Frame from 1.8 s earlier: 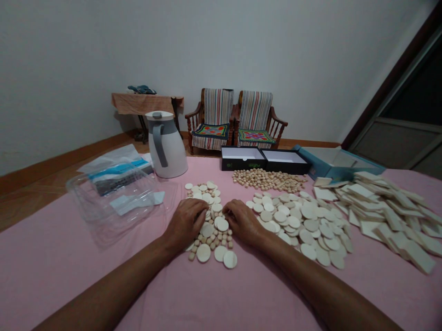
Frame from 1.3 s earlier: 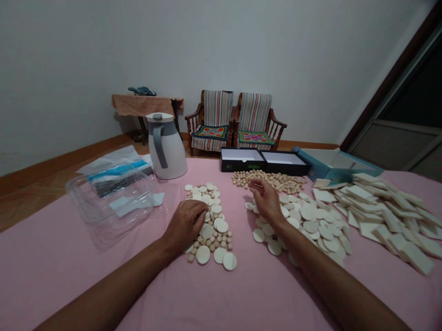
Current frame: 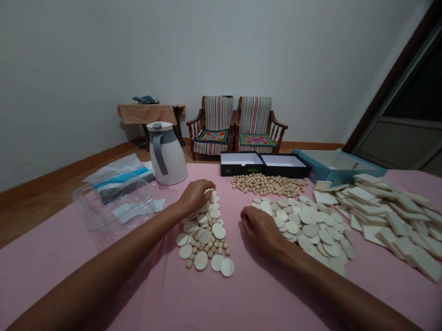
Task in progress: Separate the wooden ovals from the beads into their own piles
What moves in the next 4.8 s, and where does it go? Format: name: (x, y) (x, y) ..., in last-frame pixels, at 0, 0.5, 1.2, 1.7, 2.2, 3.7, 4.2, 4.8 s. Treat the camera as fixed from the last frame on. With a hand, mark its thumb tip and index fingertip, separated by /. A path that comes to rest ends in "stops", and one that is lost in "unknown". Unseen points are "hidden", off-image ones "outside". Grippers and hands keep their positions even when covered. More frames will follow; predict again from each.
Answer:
pale wooden oval: hidden hidden (213, 193) (237, 212) hidden hidden hidden hidden
pale wooden oval: hidden hidden hidden hidden (215, 193) (235, 201) (235, 201) (240, 207)
mixed heap of wooden ovals and beads: (206, 236) (206, 236) (206, 236) (206, 236) (206, 236) (205, 223) (201, 214) (206, 221)
left hand: (211, 192)/(215, 190) (222, 184)/(221, 182) (208, 191)/(210, 190) (221, 188)/(221, 189) (217, 197)/(218, 192) (240, 279)/(241, 252) (229, 232)/(232, 233) (219, 210)/(219, 213)
right hand: (246, 218)/(243, 221) (245, 230)/(240, 233) (245, 233)/(242, 238) (253, 227)/(246, 225) (273, 219)/(266, 217) (276, 227)/(268, 224) (270, 222)/(263, 220) (242, 210)/(237, 211)

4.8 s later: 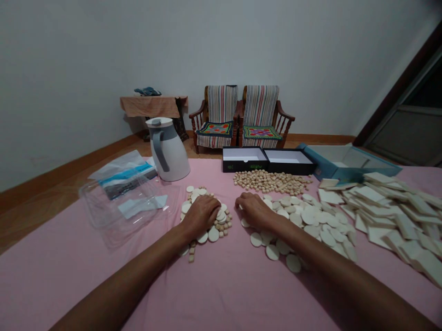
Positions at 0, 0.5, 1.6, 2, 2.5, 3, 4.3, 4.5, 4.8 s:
left hand: (219, 208)/(220, 211) (217, 208)/(217, 209) (215, 206)/(216, 207) (204, 192)/(206, 189) (208, 191)/(207, 191) (219, 198)/(222, 199) (209, 200)/(213, 199) stops
right hand: (243, 209)/(238, 209) (232, 220)/(227, 220) (242, 192)/(236, 190) (236, 204)/(228, 200) (246, 206)/(239, 205) (241, 214)/(233, 211) (227, 197)/(222, 195) (233, 193)/(230, 192) (231, 183)/(227, 179)

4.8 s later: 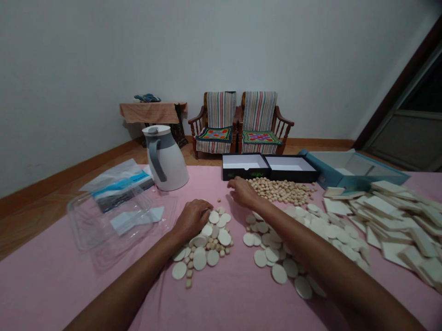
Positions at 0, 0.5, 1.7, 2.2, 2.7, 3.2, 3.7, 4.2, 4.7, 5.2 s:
pale wooden oval: hidden (219, 210) hidden (250, 206) hidden hidden hidden hidden hidden hidden
pale wooden oval: hidden hidden hidden (226, 217) (226, 217) (226, 217) (227, 218) (273, 226) hidden hidden
left hand: (209, 211)/(213, 210) (201, 209)/(206, 205) stops
right hand: (232, 193)/(228, 188) (226, 204)/(222, 205) unknown

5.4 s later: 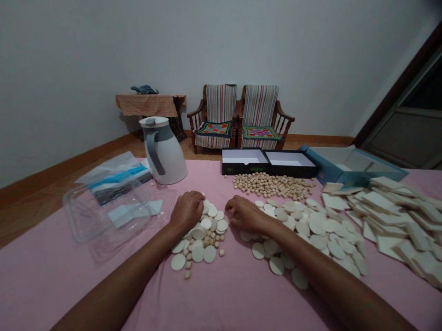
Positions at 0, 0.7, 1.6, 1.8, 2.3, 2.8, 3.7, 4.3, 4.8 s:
pale wooden oval: (227, 218) (254, 213) hidden hidden hidden hidden hidden hidden hidden
small wooden bead: hidden (233, 215) (243, 192) (245, 180) hidden hidden hidden hidden hidden
left hand: (201, 203)/(205, 201) (201, 203)/(205, 201) (201, 203)/(205, 201) (201, 203)/(205, 201) (203, 202)/(207, 202) (210, 206)/(215, 206) (213, 219)/(221, 214) (237, 214)/(236, 214) (230, 231)/(235, 228)
right hand: (234, 221)/(226, 212) (261, 219)/(252, 212) (249, 197)/(241, 196) (252, 189)/(243, 185) (247, 207)/(239, 206) (235, 224)/(230, 226) (253, 228)/(243, 216) (292, 219)/(288, 208) (295, 222)/(288, 214)

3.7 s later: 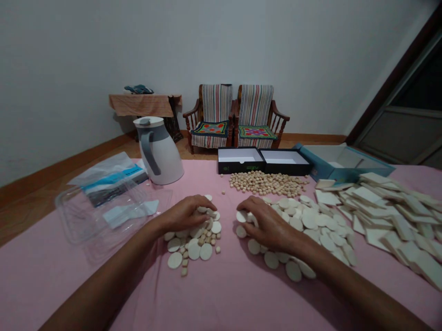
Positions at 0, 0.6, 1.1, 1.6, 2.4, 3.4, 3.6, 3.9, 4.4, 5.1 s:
small wooden bead: (223, 193) (223, 193) (223, 193) (223, 193) (223, 193) (230, 190) (237, 174) hidden hidden hidden
pale wooden oval: hidden hidden hidden hidden hidden hidden hidden (226, 210) (235, 213) hidden
left hand: (209, 217)/(217, 212) (232, 211)/(232, 211) (226, 228)/(231, 225) (225, 228)/(228, 223) (206, 199)/(214, 197) (226, 194)/(230, 195) (235, 180)/(240, 178) (224, 208)/(230, 208) (227, 216)/(233, 207) (212, 231)/(222, 231)
right hand: (248, 224)/(239, 214) (286, 215)/(281, 204) (288, 218)/(281, 210) (288, 220)/(280, 212) (287, 220)/(280, 213) (286, 221)/(279, 214) (286, 221)/(279, 214) (285, 222)/(278, 215) (286, 221)/(279, 215) (282, 227)/(274, 219)

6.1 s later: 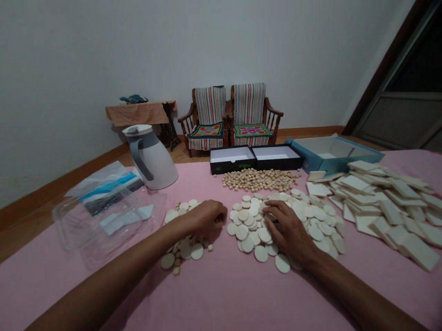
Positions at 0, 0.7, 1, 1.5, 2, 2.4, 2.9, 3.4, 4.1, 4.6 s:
left hand: (219, 222)/(224, 223) (207, 236)/(210, 241) (208, 234)/(211, 237) (217, 204)/(221, 205) (210, 246)/(215, 247) (221, 193)/(226, 188) (206, 237)/(209, 240) (214, 229)/(217, 228) (206, 194)/(209, 193) (199, 215)/(202, 212)

